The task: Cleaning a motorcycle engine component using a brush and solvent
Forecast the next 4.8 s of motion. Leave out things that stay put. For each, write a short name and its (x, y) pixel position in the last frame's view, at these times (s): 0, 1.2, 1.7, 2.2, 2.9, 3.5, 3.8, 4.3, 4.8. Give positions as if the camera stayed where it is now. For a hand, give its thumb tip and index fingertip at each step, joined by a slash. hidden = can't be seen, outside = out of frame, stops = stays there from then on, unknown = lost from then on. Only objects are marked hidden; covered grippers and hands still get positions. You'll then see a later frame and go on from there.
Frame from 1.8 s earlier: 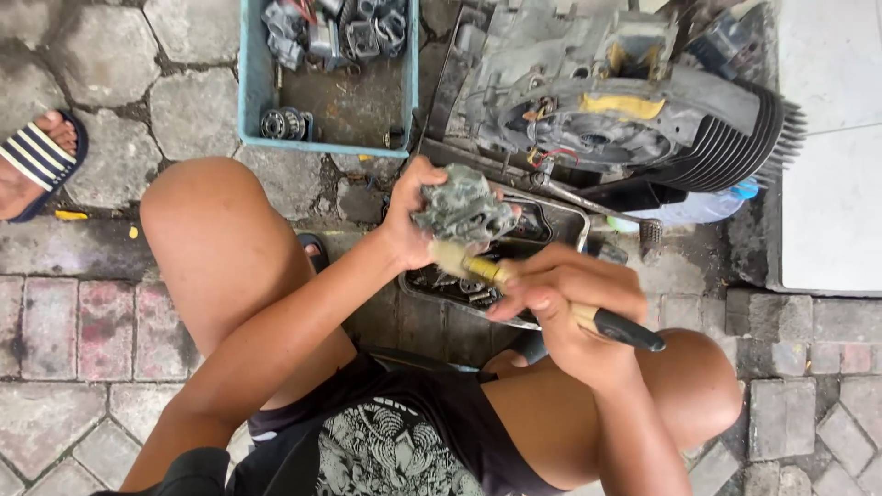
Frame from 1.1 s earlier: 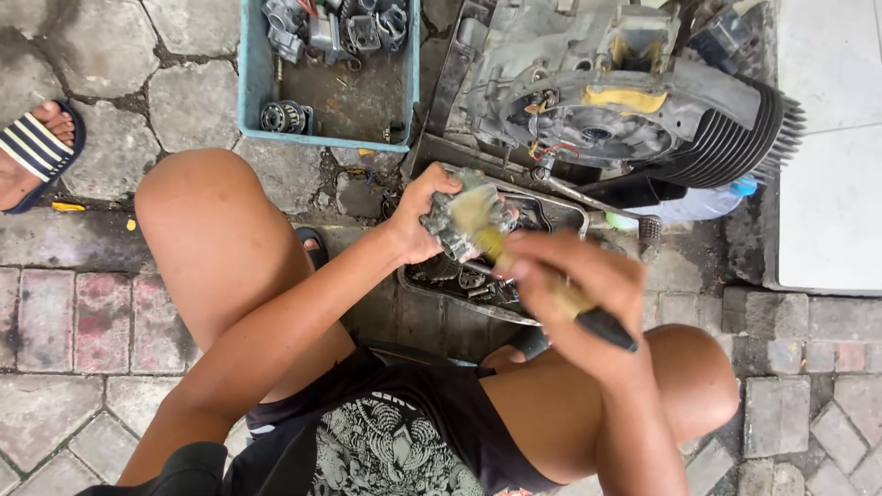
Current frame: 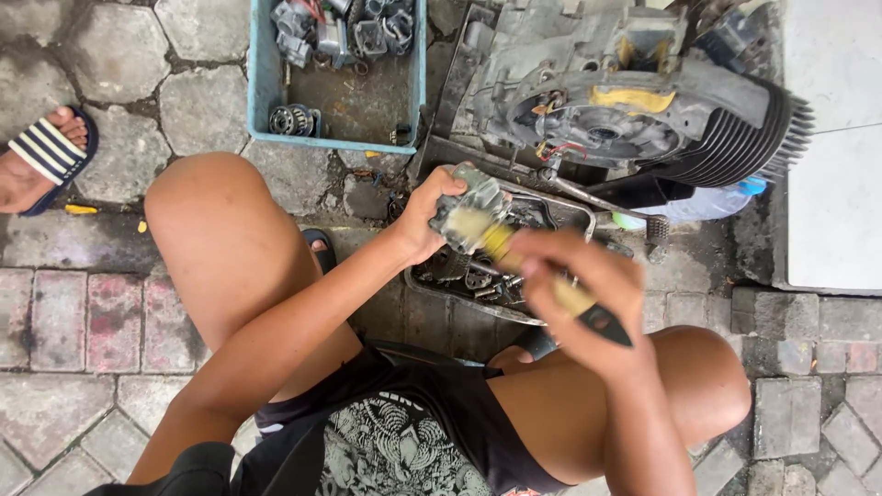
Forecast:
gray metal carburetor body: (469, 207) (478, 232) (469, 248) (440, 254) (438, 270) (430, 254) (442, 266) (461, 223) (460, 201)
wooden paintbrush with black tip: (537, 276) (558, 290) (606, 270) (600, 277) (596, 284) (598, 298) (610, 309) (595, 273) (573, 268)
left hand: (460, 183)/(475, 180) (461, 186)/(503, 206) (481, 190)/(518, 195) (482, 221)/(528, 219) (480, 228)/(527, 238) (462, 212)/(524, 214) (478, 226)/(527, 235) (453, 154)/(500, 209) (452, 165)/(481, 173)
right hand: (531, 268)/(519, 246) (536, 276)/(538, 263) (600, 249)/(596, 232) (581, 257)/(583, 237) (576, 260)/(581, 229) (580, 276)/(575, 267) (586, 284)/(579, 275) (577, 250)/(587, 240) (560, 244)/(543, 235)

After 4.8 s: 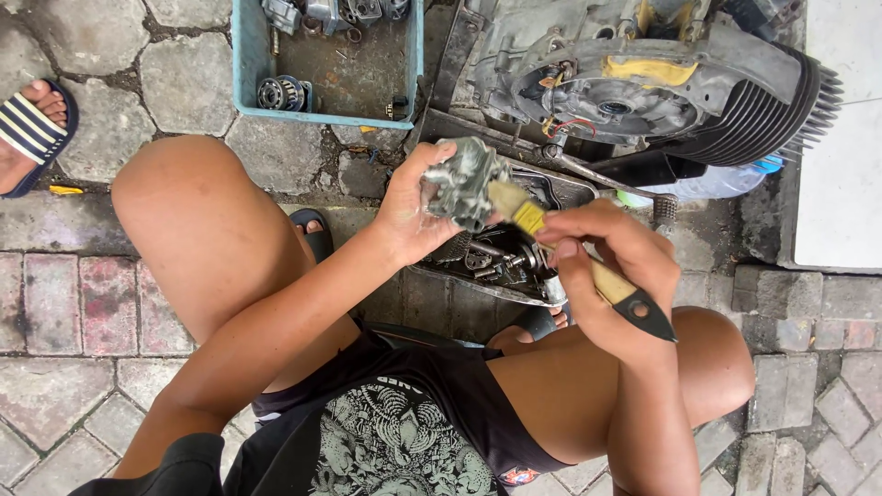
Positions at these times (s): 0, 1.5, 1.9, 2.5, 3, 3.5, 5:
gray metal carburetor body: (460, 185) (446, 145) (446, 139) (438, 135) (443, 134) (443, 138) (445, 146)
wooden paintbrush with black tip: (582, 260) (505, 245) (491, 249) (485, 258) (480, 270) (495, 264) (497, 243)
left hand: (452, 146)/(483, 154) (435, 111)/(457, 126) (433, 103)/(458, 117) (424, 99)/(451, 115) (413, 108)/(474, 122) (416, 110)/(474, 125) (429, 124)/(462, 130)
right hand: (568, 234)/(550, 225) (478, 236)/(474, 217) (461, 253)/(468, 225) (460, 253)/(463, 233) (469, 266)/(468, 242) (480, 253)/(482, 236) (479, 233)/(478, 212)

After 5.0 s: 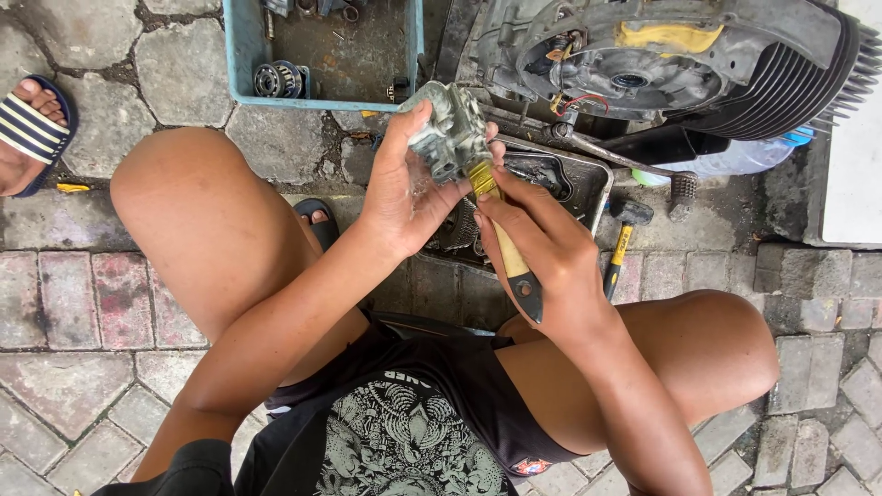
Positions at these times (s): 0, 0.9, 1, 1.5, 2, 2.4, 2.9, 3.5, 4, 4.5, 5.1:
wooden paintbrush with black tip: (503, 234) (520, 221) (525, 224) (507, 231) (520, 234) (522, 236) (507, 253) (536, 227) (549, 230) (523, 252) (548, 232)
left hand: (427, 107)/(464, 112) (426, 119)/(458, 112) (425, 112)/(453, 109) (428, 115)/(455, 110) (432, 108)/(457, 112) (437, 120)/(467, 113) (428, 112)/(457, 114) (416, 112)/(450, 109) (413, 106)/(443, 111) (411, 99)/(440, 114) (407, 100)/(437, 116)
right hand: (483, 223)/(482, 201) (489, 211)/(484, 210) (493, 216)/(489, 212) (481, 223)/(471, 219) (489, 228)/(486, 221) (497, 229)/(490, 225) (483, 238)/(476, 234) (499, 213)/(496, 195) (541, 196)/(531, 186) (485, 235)/(480, 231) (518, 223)/(513, 204)

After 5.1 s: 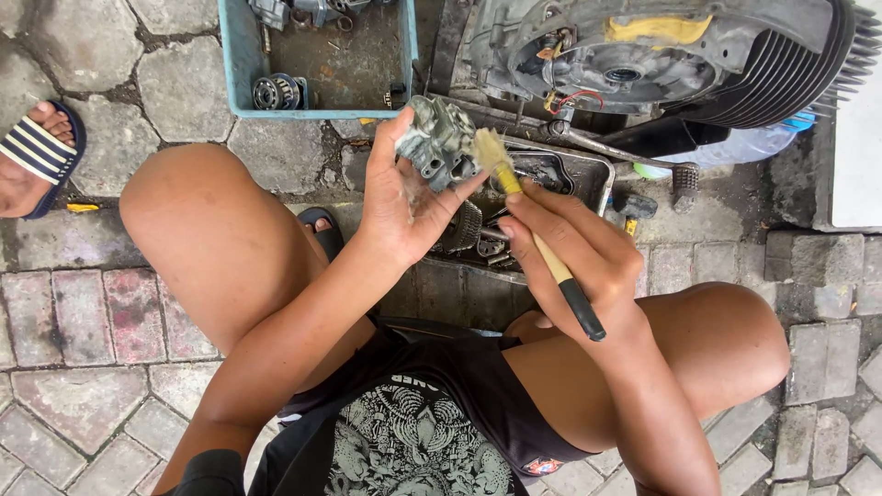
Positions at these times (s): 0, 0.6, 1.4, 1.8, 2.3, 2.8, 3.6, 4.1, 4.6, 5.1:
gray metal carburetor body: (440, 142) (437, 138) (433, 148) (446, 154) (454, 181) (463, 182) (471, 184) (457, 158) (452, 184) (446, 186)
wooden paintbrush with black tip: (539, 236) (492, 265) (515, 271) (600, 232) (598, 278) (589, 271) (704, 254) (628, 196) (602, 200) (594, 195)
left hand: (396, 112)/(428, 125) (411, 115)/(434, 116) (403, 125)/(461, 127) (404, 131)/(481, 97) (433, 164)/(477, 180) (456, 184)/(484, 178) (472, 257)/(497, 124) (456, 221)/(489, 110) (449, 220)/(483, 131) (449, 238)/(474, 144)
right hand: (509, 228)/(503, 210) (464, 271)/(463, 234) (486, 270)/(476, 256) (576, 217)/(573, 208) (565, 271)/(561, 271) (543, 256)/(541, 246) (711, 241)/(694, 229) (587, 199)/(582, 180) (574, 197)/(574, 187) (568, 188)/(568, 183)

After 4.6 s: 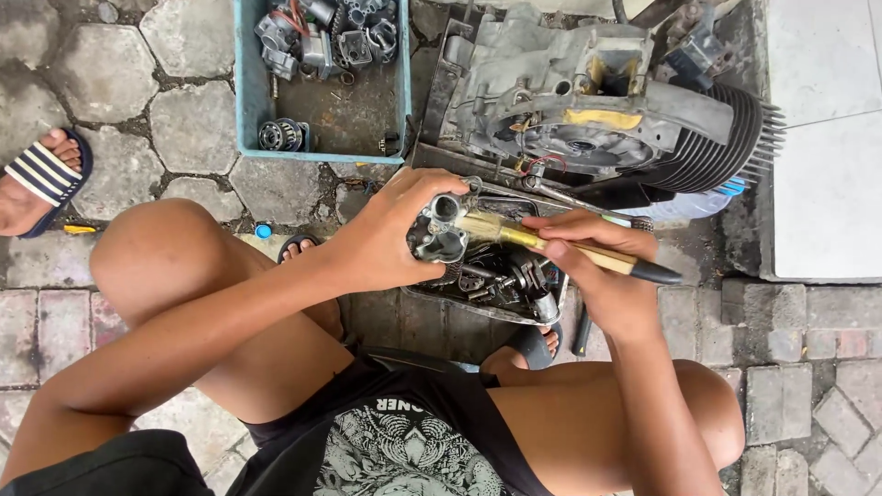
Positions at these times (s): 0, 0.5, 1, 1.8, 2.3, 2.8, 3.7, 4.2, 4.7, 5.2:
gray metal carburetor body: (441, 227) (436, 229) (444, 246) (448, 225) (458, 228) (456, 222) (479, 251) (469, 212) (466, 196) (454, 186)
wooden paintbrush with black tip: (566, 248) (561, 243) (570, 253) (518, 291) (568, 273) (583, 265) (529, 303) (600, 270) (507, 282) (489, 284)
left hand: (437, 258)/(469, 186) (436, 273)/(461, 195) (436, 273)/(463, 206) (447, 251)/(468, 183) (451, 261)/(481, 183) (457, 263)/(473, 185) (483, 200)/(504, 197) (459, 166)/(477, 181) (447, 156)/(457, 163) (428, 149)/(446, 148)
right hand: (544, 244)/(544, 235) (540, 236)/(540, 232) (551, 242)/(550, 240) (493, 288)/(486, 283) (534, 264)/(530, 258) (557, 240)/(531, 230) (526, 241)/(506, 263) (623, 235)/(570, 205) (497, 264)/(490, 269) (476, 273)/(470, 272)

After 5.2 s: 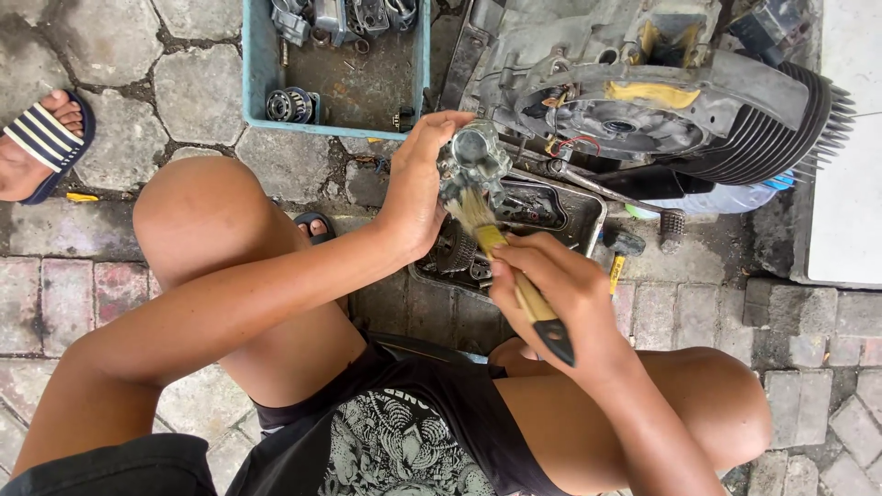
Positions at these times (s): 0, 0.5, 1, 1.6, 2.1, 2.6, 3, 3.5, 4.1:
gray metal carburetor body: (473, 164) (462, 153) (463, 160) (442, 140) (444, 146) (441, 167) (435, 185) (437, 190) (443, 201)
wooden paintbrush with black tip: (511, 274) (491, 277) (502, 274) (537, 279) (512, 322) (551, 328) (595, 298) (599, 305) (610, 300)
left hand: (447, 121)/(466, 122) (434, 110)/(455, 125) (432, 120)/(452, 130) (419, 84)/(476, 117) (433, 85)/(521, 120) (450, 101)/(528, 144) (451, 114)/(517, 160) (454, 120)/(537, 137) (456, 141)/(496, 181)
right hand: (497, 262)/(490, 260) (480, 270)/(474, 266) (477, 273)/(473, 257) (509, 267)/(505, 256) (495, 317)/(503, 294) (532, 334)/(528, 307) (570, 296)/(569, 277) (566, 304)/(568, 288) (583, 297)/(588, 282)

